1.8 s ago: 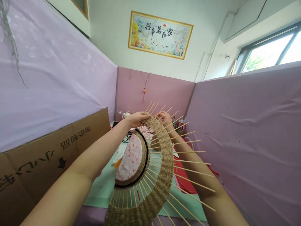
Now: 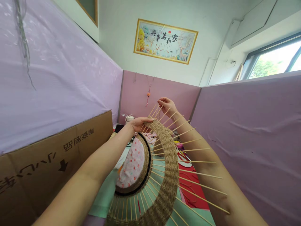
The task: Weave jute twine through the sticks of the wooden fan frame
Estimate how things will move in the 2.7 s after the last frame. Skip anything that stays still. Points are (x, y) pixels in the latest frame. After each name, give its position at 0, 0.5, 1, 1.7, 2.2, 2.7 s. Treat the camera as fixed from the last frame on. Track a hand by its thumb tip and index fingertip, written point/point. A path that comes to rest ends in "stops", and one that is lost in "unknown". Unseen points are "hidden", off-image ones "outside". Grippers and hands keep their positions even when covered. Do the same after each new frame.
jute twine strand: (159, 105) hidden hidden (162, 104) (164, 105) (165, 105)

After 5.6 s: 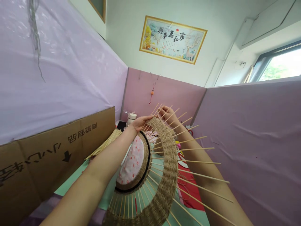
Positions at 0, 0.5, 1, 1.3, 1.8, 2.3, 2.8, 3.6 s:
jute twine strand: (159, 112) (156, 113) (162, 110) (163, 104) (156, 107) (165, 104) (161, 120) (162, 122)
left hand: (153, 117)/(158, 117) (153, 117)/(155, 118) (153, 118)/(155, 119) (155, 118)/(156, 120) (158, 119)/(159, 120) (158, 118)/(159, 121) (154, 118)/(155, 119) (150, 114)/(150, 117)
right hand: (157, 109)/(160, 112) (155, 113)/(156, 115) (162, 109)/(163, 110) (162, 103)/(162, 104) (154, 105)/(158, 106) (165, 102)/(167, 104) (160, 122)/(158, 122) (160, 123)/(159, 124)

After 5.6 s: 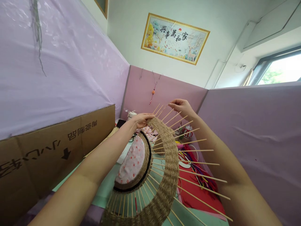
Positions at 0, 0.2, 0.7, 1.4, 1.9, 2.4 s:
jute twine strand: (168, 105) (169, 115) (169, 130) (168, 124) (168, 127) (179, 113)
right hand: (169, 105)/(170, 106) (169, 116)/(169, 117) (163, 132)/(161, 132) (168, 125)/(167, 125) (168, 127)/(168, 128) (180, 111)/(181, 113)

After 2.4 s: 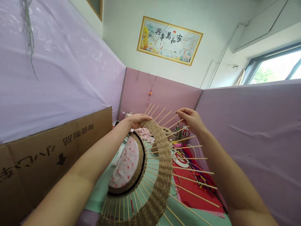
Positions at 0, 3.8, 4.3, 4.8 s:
woven wooden fan frame: (149, 174) (145, 173) (142, 173) (142, 175)
jute twine strand: (175, 114) (169, 150) (163, 145) (164, 147)
left hand: (153, 119)/(151, 119) (140, 113)/(147, 118) (141, 119)/(140, 118) (159, 127)/(158, 130)
right hand: (176, 112)/(177, 113) (161, 152)/(162, 155) (159, 150)/(153, 145) (159, 149)/(153, 144)

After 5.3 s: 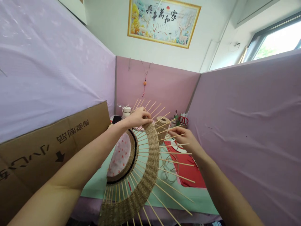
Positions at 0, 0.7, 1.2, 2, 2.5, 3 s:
jute twine strand: (167, 132) (161, 150) (160, 151) (160, 152) (164, 151) (183, 133)
left hand: (154, 120)/(151, 122) (154, 119)/(150, 123) (157, 126)/(149, 124) (156, 126)/(159, 126) (159, 130)/(156, 133) (159, 130)/(155, 133)
right hand: (168, 131)/(168, 133) (161, 149)/(163, 152) (158, 153)/(160, 156) (158, 153)/(159, 157) (166, 153)/(165, 154) (186, 133)/(185, 136)

